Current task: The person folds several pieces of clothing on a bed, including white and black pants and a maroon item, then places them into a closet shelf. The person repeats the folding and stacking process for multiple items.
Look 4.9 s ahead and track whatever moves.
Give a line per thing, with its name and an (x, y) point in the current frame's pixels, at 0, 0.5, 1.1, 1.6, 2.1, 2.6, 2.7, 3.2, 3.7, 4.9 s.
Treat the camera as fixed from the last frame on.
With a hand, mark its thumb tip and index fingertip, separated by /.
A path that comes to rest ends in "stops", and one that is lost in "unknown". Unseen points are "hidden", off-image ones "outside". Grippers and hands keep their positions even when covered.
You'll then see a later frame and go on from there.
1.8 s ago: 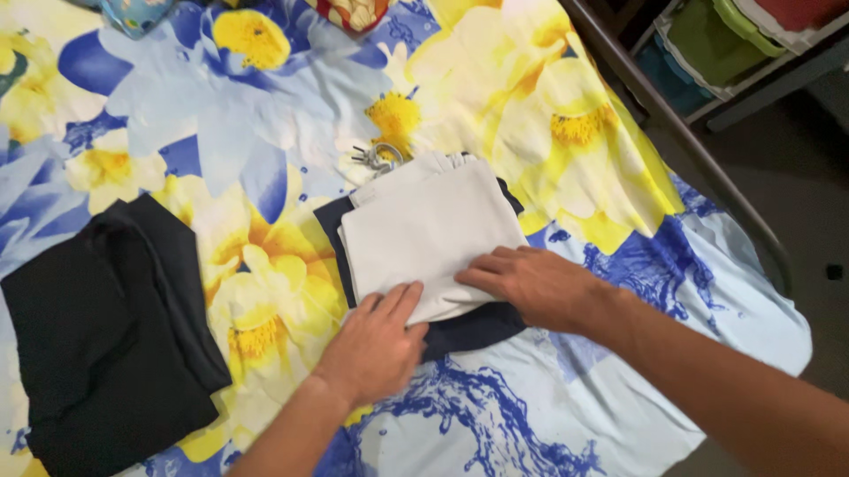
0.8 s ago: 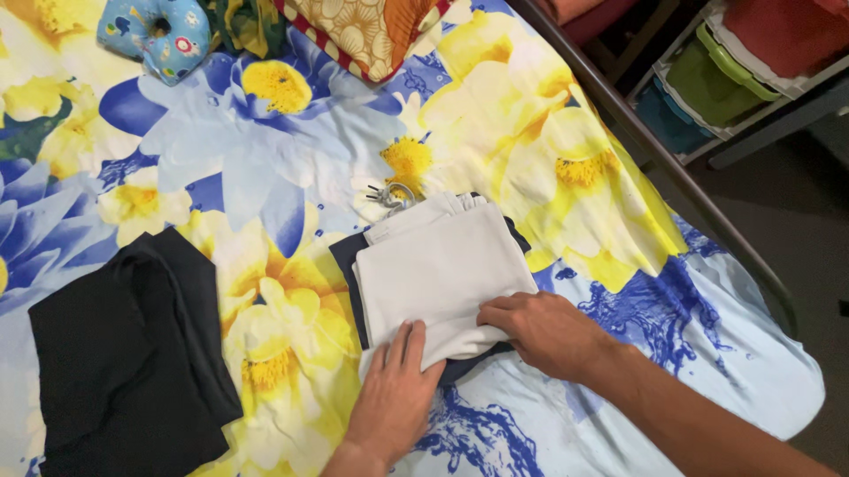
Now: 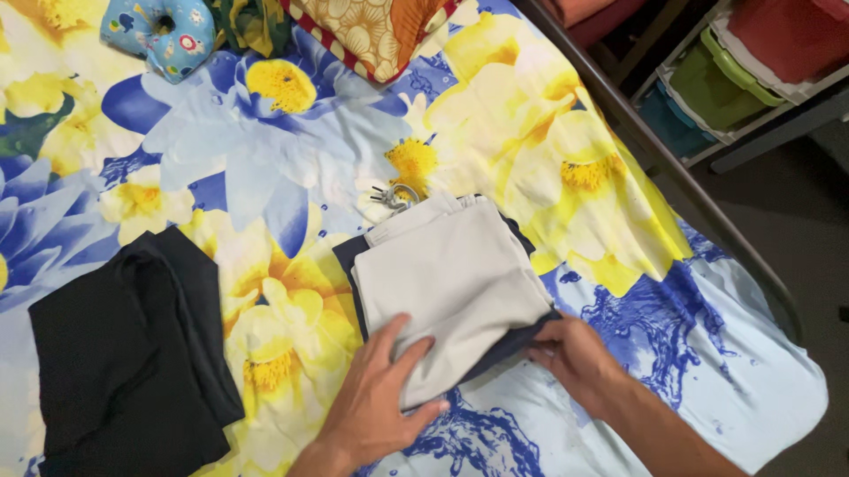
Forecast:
folded white and navy pants stack: (444, 291) (442, 302) (446, 309) (447, 309) (450, 313) (456, 313) (456, 313) (528, 349) (644, 435) hidden
left hand: (438, 405)/(425, 340) (389, 316)/(395, 324) (398, 322)/(379, 296) (396, 329)/(386, 311) (421, 339)/(393, 275) (449, 351)/(410, 289) (454, 353)/(416, 293) (505, 396)/(497, 292) outside/(540, 371) unknown
right hand: (538, 328)/(520, 311) (499, 291)/(506, 299) (499, 315)/(489, 238) (504, 315)/(484, 258) (511, 315)/(501, 249) (524, 332)/(490, 266) (531, 348)/(485, 286) (645, 402)/(532, 317) outside unknown

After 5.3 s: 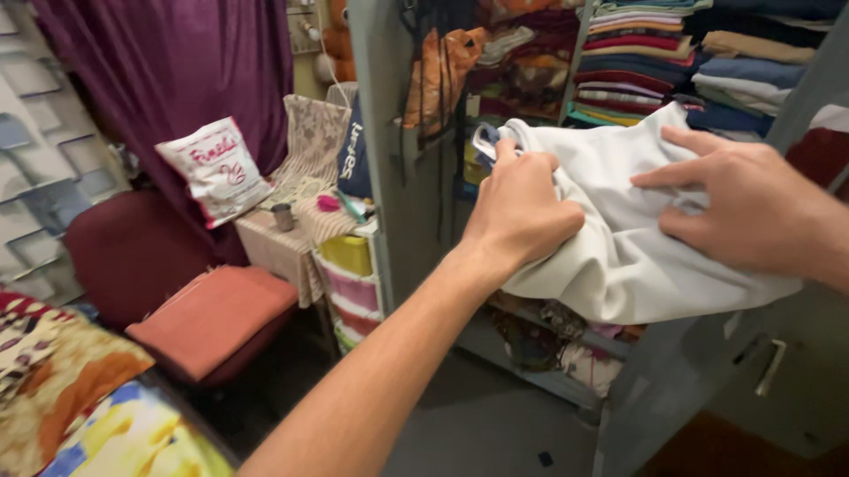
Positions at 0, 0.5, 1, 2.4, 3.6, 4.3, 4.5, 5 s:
folded white and navy pants stack: (621, 219) (686, 105) outside (776, 16) (776, 45) (779, 54) (766, 48) (745, 27)
left hand: (560, 205)/(548, 190) (639, 81)/(624, 79) outside outside (746, 7)/(747, 17) (739, 21)/(733, 31) outside (709, 20)/outside
right hand: (672, 217)/(643, 183) (728, 109)/(709, 78) outside (805, 2)/outside (764, 18)/(780, 15) (773, 31)/(794, 28) (771, 15)/(794, 8) (746, 49)/(754, 17)

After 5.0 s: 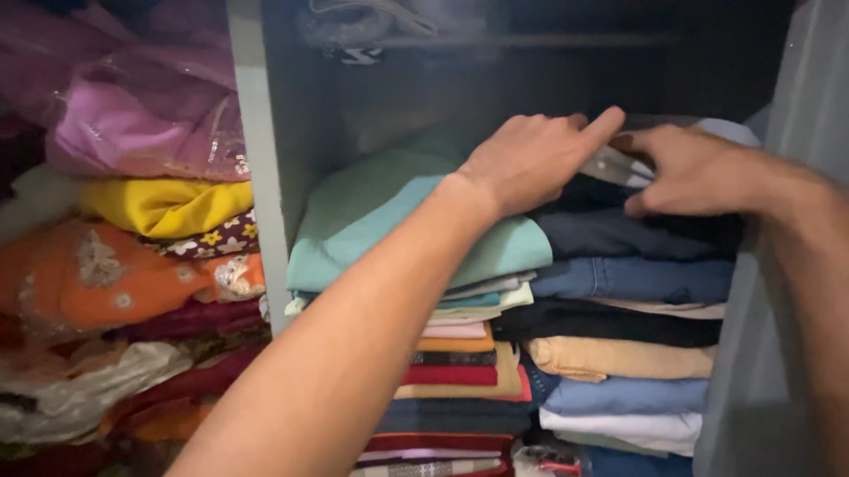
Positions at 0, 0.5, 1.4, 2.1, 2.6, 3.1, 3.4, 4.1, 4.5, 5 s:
folded white and navy pants stack: (624, 166) (609, 151) (609, 165) (588, 176) (613, 178) (600, 174) (587, 184) (601, 155) stops
left hand: (564, 160)/(608, 119) (569, 184)/(575, 147) (549, 210)/(597, 142) (562, 185)/(548, 145) (588, 167)/(555, 136) (569, 150)/(535, 152) (555, 130)/(538, 132) (569, 163)/(548, 141) (568, 218)/(548, 157) (528, 255)/(505, 174)
right hand: (628, 197)/(612, 140) (654, 158)/(626, 146) (618, 222)/(611, 178) (575, 152)/(578, 161) (562, 130)/(565, 144) (566, 140)/(569, 152) (553, 145)/(545, 151) (600, 150)/(602, 122) (573, 217)/(593, 167) (576, 253)/(623, 186)

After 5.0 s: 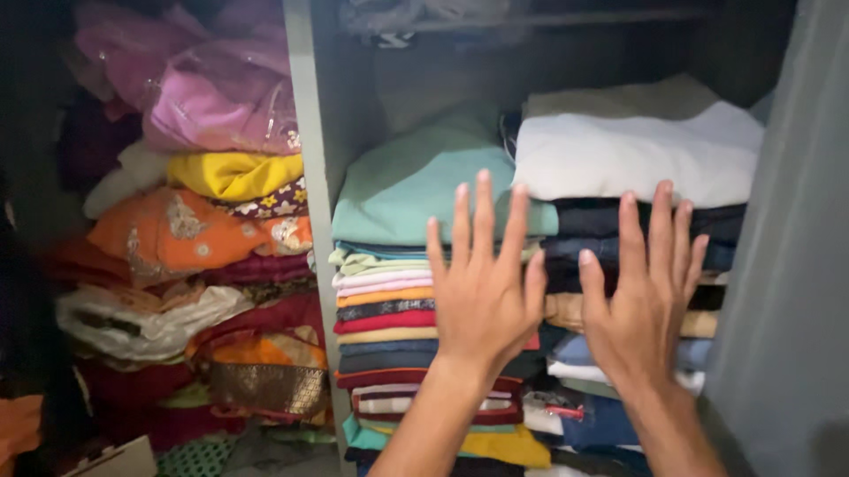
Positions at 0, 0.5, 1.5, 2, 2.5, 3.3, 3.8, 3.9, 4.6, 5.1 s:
left hand: (539, 260)/(518, 189) (509, 288)/(488, 222) (401, 297)/(385, 257) (405, 261)/(397, 248) (411, 204)/(414, 209) (409, 206)/(401, 201) (414, 205)/(414, 203) (416, 205)/(415, 206) (493, 161)/(490, 167) (563, 193)/(555, 171)
right hand: (585, 260)/(627, 199) (553, 281)/(594, 219) (411, 291)/(416, 261) (417, 238)/(428, 245) (420, 243)/(432, 248) (419, 216)/(435, 212) (429, 215)/(438, 216) (430, 215)/(439, 217) (539, 170)/(546, 160) (586, 170)/(578, 166)

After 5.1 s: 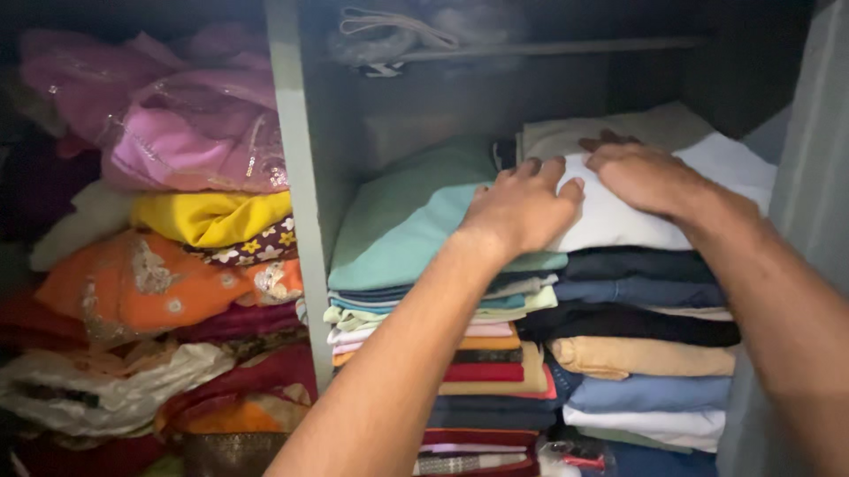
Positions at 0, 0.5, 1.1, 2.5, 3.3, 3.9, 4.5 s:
left hand: (575, 182)/(561, 159) (578, 148)/(556, 142) (569, 147)/(556, 155) (484, 301)/(465, 233) (434, 371)/(417, 316) (434, 408)/(415, 360) (440, 415)/(419, 363)
right hand: (592, 158)/(580, 155) (587, 147)/(577, 149) (596, 148)/(594, 161) (542, 268)/(579, 199) (515, 369)/(531, 315) (529, 405)/(550, 353) (532, 429)/(552, 376)

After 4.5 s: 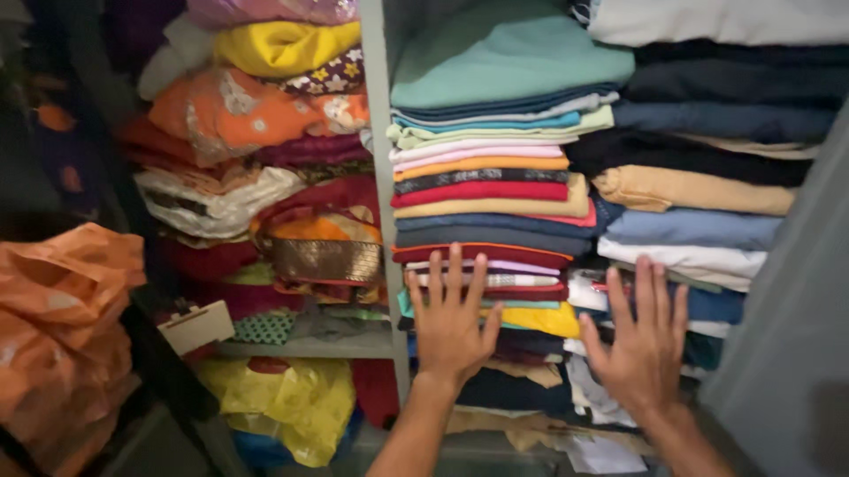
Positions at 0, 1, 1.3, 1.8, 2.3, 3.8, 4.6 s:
left hand: (499, 303)/(481, 256) (491, 230)/(466, 172) (496, 197)/(466, 129) (497, 202)/(474, 130) (474, 157)/(452, 117) (467, 88)/(454, 102) (597, 456)/(467, 255)
right hand: (587, 319)/(614, 270) (562, 250)/(592, 182) (520, 209)/(534, 132) (512, 210)/(525, 141) (511, 123)/(518, 99) (493, 71)/(494, 53) (701, 435)/(756, 155)

